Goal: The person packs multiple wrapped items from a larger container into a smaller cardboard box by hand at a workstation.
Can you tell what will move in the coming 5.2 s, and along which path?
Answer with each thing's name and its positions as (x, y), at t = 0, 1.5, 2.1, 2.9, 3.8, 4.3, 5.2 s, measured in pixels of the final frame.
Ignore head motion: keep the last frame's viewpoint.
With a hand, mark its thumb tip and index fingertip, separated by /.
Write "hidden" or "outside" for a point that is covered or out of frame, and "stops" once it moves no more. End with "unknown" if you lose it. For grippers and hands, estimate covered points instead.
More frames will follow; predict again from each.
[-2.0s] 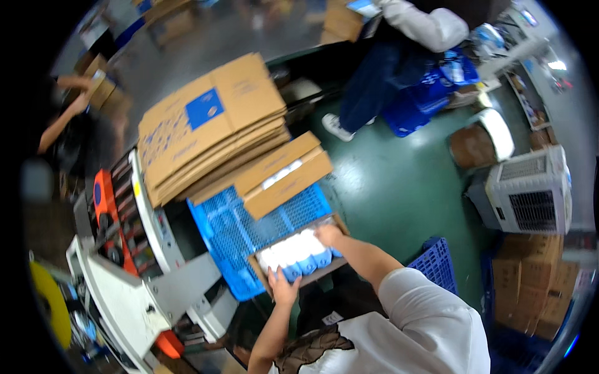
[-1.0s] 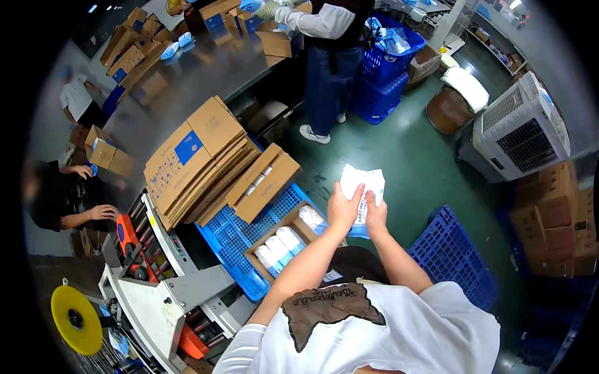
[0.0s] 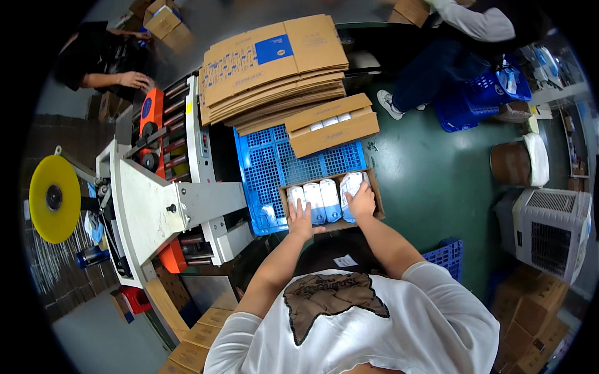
white and blue wipes pack: (330, 200) (340, 208) (425, 203) (334, 203) (347, 203) (329, 202) (331, 199)
white and blue wipes pack: (314, 203) (314, 203) (314, 203) (314, 203) (317, 195) (289, 199) (293, 210)
left hand: (323, 232)/(308, 204) (332, 208)/(330, 187) (434, 195)/(417, 190) (324, 230)/(318, 224) (328, 208)/(308, 193) (296, 221)/(275, 199) (298, 229)/(275, 210)
right hand: (347, 197)/(361, 186) (368, 182)/(355, 181) (438, 201)/(433, 198) (335, 208)/(338, 186) (344, 203)/(356, 190) (323, 205)/(341, 187) (318, 209)/(317, 203)

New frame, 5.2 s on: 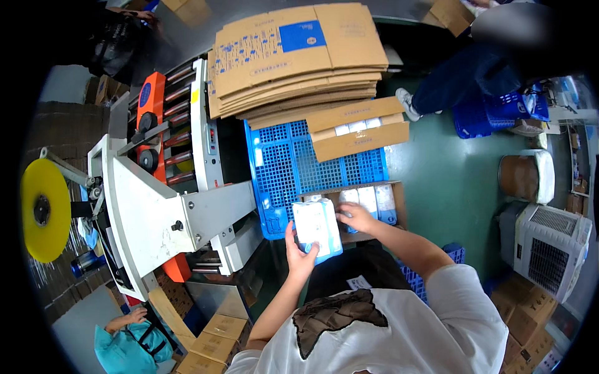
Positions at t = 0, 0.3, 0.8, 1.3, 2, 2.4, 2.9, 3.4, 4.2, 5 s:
white and blue wipes pack: (317, 228) (393, 217) (463, 243) (473, 232) (481, 204) (536, 157) hidden hidden hidden hidden
white and blue wipes pack: (314, 214) (314, 214) (314, 214) (314, 214) (314, 214) (314, 214) (314, 214) (314, 214) (336, 248) (509, 267)
left hand: (318, 244)/(292, 222) (378, 219)/(365, 192) (456, 217)/(444, 204) (467, 207)/(455, 203) (447, 169)/(454, 171) (339, 185)/(336, 186) (306, 231)/(304, 231) (309, 248)/(304, 240) (329, 231)/(329, 219) (483, 234)/(471, 225)
right hand: (336, 219)/(335, 211) (396, 205)/(390, 191) (464, 225)/(460, 216) (470, 215)/(463, 212) (462, 218)/(485, 192) (535, 156)/(529, 148) (480, 163)/(481, 140) (353, 212)/(352, 208) (359, 230)/(354, 230) (487, 234)/(480, 228)

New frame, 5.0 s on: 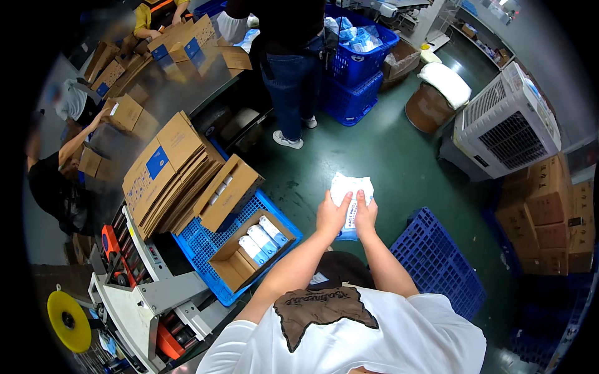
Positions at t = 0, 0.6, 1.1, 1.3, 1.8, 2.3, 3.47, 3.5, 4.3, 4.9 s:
open cardboard box: (251, 250) (245, 253) (256, 252) (262, 251) (233, 238) (133, 152) (117, 151) (117, 151) hidden hidden
cardboard box with folded flaps: (227, 192) (227, 192) (227, 192) (227, 192) (227, 192) (227, 192) (225, 194) (225, 196) (257, 232) (262, 233)
white and blue wipes pack: (351, 204) (213, 251) (205, 265) (185, 259) (185, 259) (185, 259) hidden hidden hidden hidden
left hand: (350, 194)/(338, 197) (240, 274)/(233, 271) (242, 284)/(229, 273) (245, 282)/(238, 279) (191, 262)/(191, 262) (92, 184)/(91, 180) (243, 280)/(238, 278) (238, 274)/(233, 271) (249, 245)/(220, 255) (243, 263)/(229, 253)
right hand: (361, 191)/(359, 191) (258, 251)/(254, 226) (250, 267)/(253, 247) (268, 243)/(265, 231) (289, 218)/(288, 216) (161, 142)/(161, 139) (241, 196)/(236, 190) (240, 196)/(236, 190) (273, 241)/(283, 233) (284, 216)/(289, 215)

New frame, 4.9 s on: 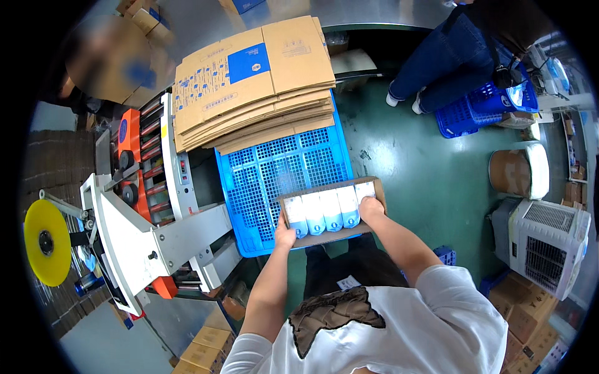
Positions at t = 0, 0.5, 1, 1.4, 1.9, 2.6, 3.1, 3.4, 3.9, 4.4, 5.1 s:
white and blue wipes pack: (366, 196) (365, 207) (421, 264) (467, 252) (403, 231) (364, 202) (369, 206) stops
white and blue wipes pack: (349, 207) (349, 207) (349, 207) (349, 207) (349, 207) (349, 207) (350, 207) (348, 208) (345, 223) (382, 250) (451, 251)
left hand: (292, 229)/(280, 208) (301, 218)/(280, 208) (423, 239)/(399, 219) (463, 230)/(442, 219) (339, 228)/(332, 220) (309, 245)/(306, 242) (308, 245)/(306, 240) (308, 245)/(305, 238) (308, 240)/(306, 232) (374, 225)/(360, 210) (447, 221)/(430, 209)
right hand: (362, 205)/(366, 204) (367, 210)/(372, 212) (425, 233)/(418, 222) (461, 230)/(452, 222) (386, 223)/(399, 197) (368, 203)/(370, 188) (349, 196)/(351, 194) (347, 202)/(354, 201) (345, 216)/(349, 218) (379, 227)/(376, 213) (449, 220)/(439, 211)

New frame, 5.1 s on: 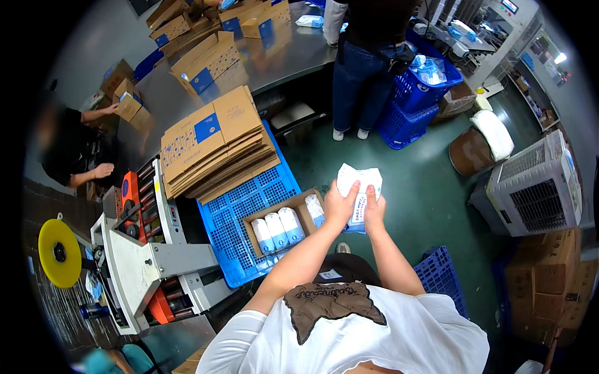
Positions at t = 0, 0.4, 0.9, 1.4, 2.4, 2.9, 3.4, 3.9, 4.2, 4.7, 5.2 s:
white and blue wipes pack: (358, 195) (314, 200) (306, 221) stops
white and blue wipes pack: (291, 225) (291, 225) (291, 225) (289, 225) (285, 212) (294, 207) (298, 223) (294, 222) stops
white and blue wipes pack: (277, 231) (277, 231) (277, 231) (277, 231) (277, 231) (277, 231) (277, 231) (277, 231) (276, 230) (248, 242) (295, 205)
left hand: (358, 182)/(347, 183) (289, 231)/(288, 229) (279, 261)/(279, 256) (277, 271)/(274, 255) (289, 208)/(284, 211) (272, 235)/(269, 230) (289, 252)/(283, 242) (290, 251)/(287, 253) (287, 256)/(285, 253) (253, 232)/(267, 232) (294, 195)/(290, 198)
right hand: (369, 186)/(363, 185) (316, 211)/(325, 192) (309, 230)/(321, 214) (298, 226)/(307, 223) (300, 210)/(306, 205) (301, 213)/(310, 198) (302, 223)/(316, 209) (300, 241)/(302, 235) (288, 231)/(294, 230) (279, 232)/(280, 234) (310, 199)/(313, 196)

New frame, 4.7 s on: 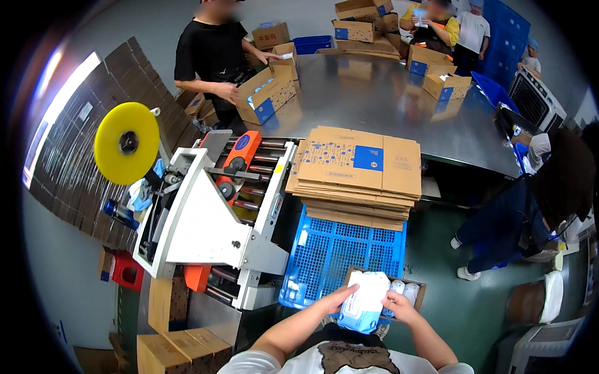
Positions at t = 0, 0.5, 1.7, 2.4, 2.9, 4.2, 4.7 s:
white and blue wipes pack: (364, 301) (424, 296) (370, 287) (375, 281) stops
white and blue wipes pack: (354, 284) (354, 284) (354, 284) (355, 279) (372, 297) (413, 288) (360, 293)
left hand: (358, 285)/(365, 290) (421, 283)/(411, 280) (352, 295)/(345, 288) (346, 291)/(343, 290) (372, 310)/(366, 307) (408, 279)/(396, 272) (340, 304)/(335, 301)
right hand: (381, 301)/(379, 302) (426, 292)/(425, 288) (363, 295)/(378, 284) (357, 295)/(359, 291) (376, 286)/(367, 282) (413, 283)/(419, 272) (358, 284)/(365, 281)

